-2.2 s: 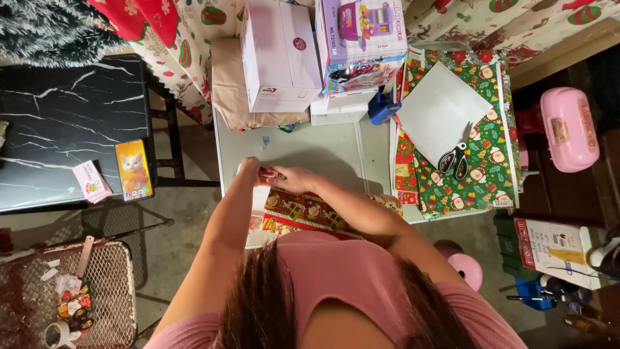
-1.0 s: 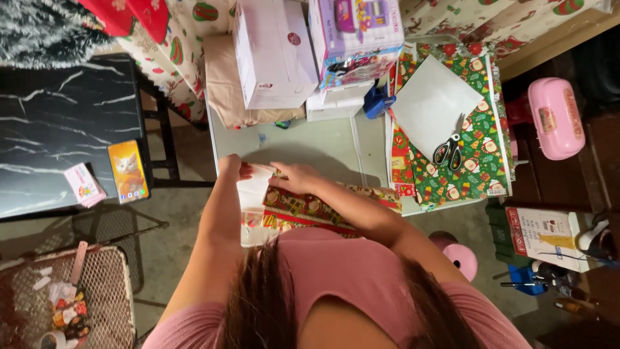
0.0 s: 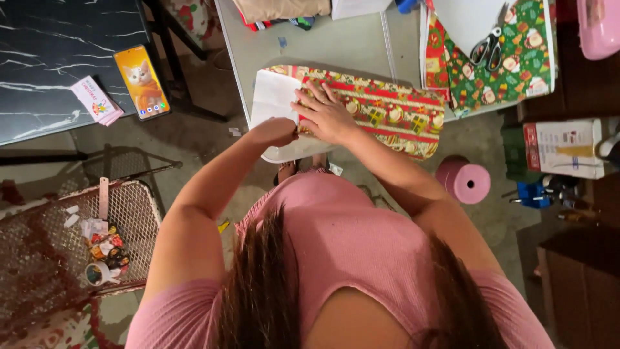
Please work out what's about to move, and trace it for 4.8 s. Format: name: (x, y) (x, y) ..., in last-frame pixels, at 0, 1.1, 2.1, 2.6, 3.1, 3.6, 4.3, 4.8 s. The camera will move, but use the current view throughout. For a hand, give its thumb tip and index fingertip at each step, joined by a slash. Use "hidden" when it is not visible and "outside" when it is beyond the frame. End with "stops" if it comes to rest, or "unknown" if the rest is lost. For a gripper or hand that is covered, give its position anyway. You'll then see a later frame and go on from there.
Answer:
left hand: (300, 140)/(290, 137) (289, 137)/(286, 142) (257, 129)/(249, 132) (267, 140)/(265, 123) (248, 138)/(244, 125) (274, 121)/(283, 138) (302, 110)/(303, 112) (303, 117)/(305, 109)
right hand: (297, 124)/(291, 107) (295, 140)/(305, 124) (300, 139)/(308, 125) (295, 140)/(301, 124) (295, 139)/(301, 124) (297, 138)/(302, 122) (302, 136)/(301, 117) (299, 138)/(298, 118)

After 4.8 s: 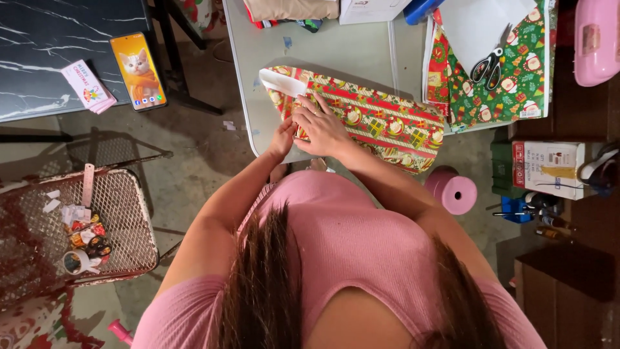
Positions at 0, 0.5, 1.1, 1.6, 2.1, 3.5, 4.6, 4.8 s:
left hand: (300, 119)/(301, 111) (295, 130)/(300, 115) (300, 124)/(303, 119) (300, 113)/(305, 106) (301, 136)/(305, 123) (295, 135)/(303, 106) (307, 100)/(304, 96) (309, 104)/(305, 101)
right hand: (294, 141)/(295, 121) (294, 141)/(296, 122) (290, 139)/(295, 120) (289, 140)/(296, 128) (294, 141)/(303, 131) stops

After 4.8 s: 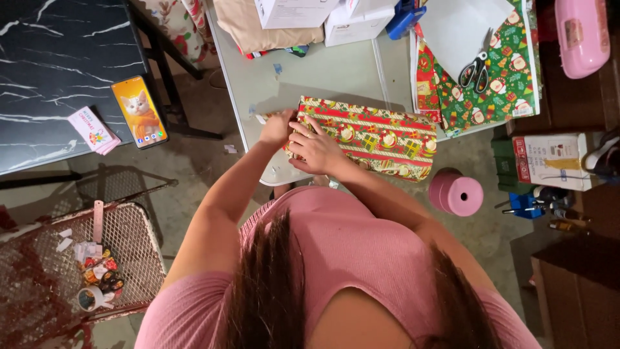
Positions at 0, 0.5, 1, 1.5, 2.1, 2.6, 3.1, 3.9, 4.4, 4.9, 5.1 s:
box wrapped in red and gold striped Christmas paper: (365, 138) (364, 139) (363, 137) (364, 137) (364, 137) (363, 135) (363, 129) (354, 130) (355, 129) (353, 131) (343, 129)
left hand: (298, 121)/(294, 118) (296, 128)/(294, 120) (296, 125)/(298, 116) (292, 132)/(292, 134) (296, 130)/(295, 129) (291, 137)/(295, 127) (293, 129)/(295, 112) (295, 143)/(279, 116) (298, 144)/(296, 126) (296, 146)/(291, 115) (298, 146)/(295, 122)
right hand: (286, 161)/(296, 149) (285, 162)/(295, 150) (285, 161)/(294, 150) (284, 160)/(294, 149) (284, 160)/(294, 149) (285, 159)/(292, 148) (303, 163)/(290, 131) (309, 159)/(302, 130) stops

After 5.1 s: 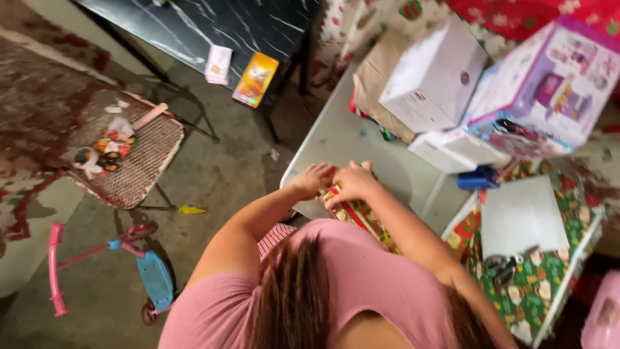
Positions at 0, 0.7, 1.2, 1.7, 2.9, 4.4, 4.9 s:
left hand: (322, 194)/(336, 177) (327, 180)/(332, 174) (326, 182)/(331, 176) (323, 180)/(327, 165) (338, 174)/(334, 173) (314, 198)/(305, 203) (320, 190)/(320, 195)
right hand: (323, 209)/(333, 185) (320, 205)/(330, 182) (322, 206)/(331, 182) (323, 205)/(333, 183) (326, 203)/(336, 179) (309, 217)/(316, 166) (320, 183)/(342, 154)

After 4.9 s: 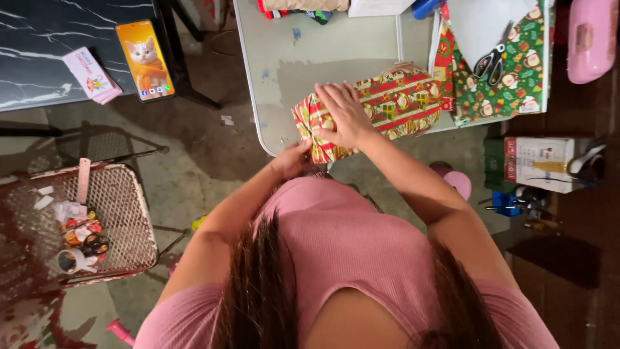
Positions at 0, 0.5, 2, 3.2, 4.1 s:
box wrapped in red and gold striped Christmas paper: (370, 112) (370, 113) (395, 114) (403, 106) (399, 105)
piece of clear adhesive tape: hidden hidden hidden outside (437, 31)
left hand: (314, 135)/(313, 138) (324, 133)/(315, 129) (342, 116)/(337, 115) (362, 106)/(351, 107) (345, 103)/(337, 108)
right hand: (314, 132)/(312, 87) (320, 129)/(321, 85) outside (477, 2)/outside (433, 35)/(436, 33)

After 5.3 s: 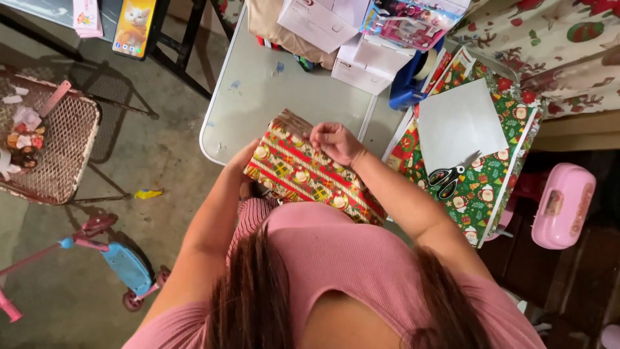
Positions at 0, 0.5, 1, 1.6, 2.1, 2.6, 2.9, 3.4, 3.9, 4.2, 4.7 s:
box wrapped in red and gold striped Christmas paper: (316, 174) (324, 169) (316, 151) (339, 151) (343, 152) (338, 151) (337, 149) (339, 153) (339, 153) (336, 153) (334, 151)
piece of clear adhesive tape: (314, 140) (306, 148) (355, 163) (389, 143) (362, 138) (355, 144) (345, 138) (340, 140) (337, 138) (337, 142) (340, 145)
left hand: (272, 137)/(269, 134) (277, 148)/(276, 137) (316, 152)/(293, 119) (332, 146)/(334, 120) (336, 154)/(342, 118) (336, 145)/(342, 142) (330, 137)/(338, 128) (326, 119)/(339, 132) (333, 130)/(335, 138) (334, 141)/(328, 141) (335, 144)/(327, 144)
right hand: (314, 136)/(315, 137) (314, 148)/(312, 152) (373, 154)/(369, 164) (386, 139)/(387, 142) (387, 128)/(384, 150) (383, 131)/(377, 147) (373, 125)/(371, 140) (341, 135)/(344, 139) (338, 140)/(343, 148) (338, 145)/(346, 153) (337, 148)/(349, 154)

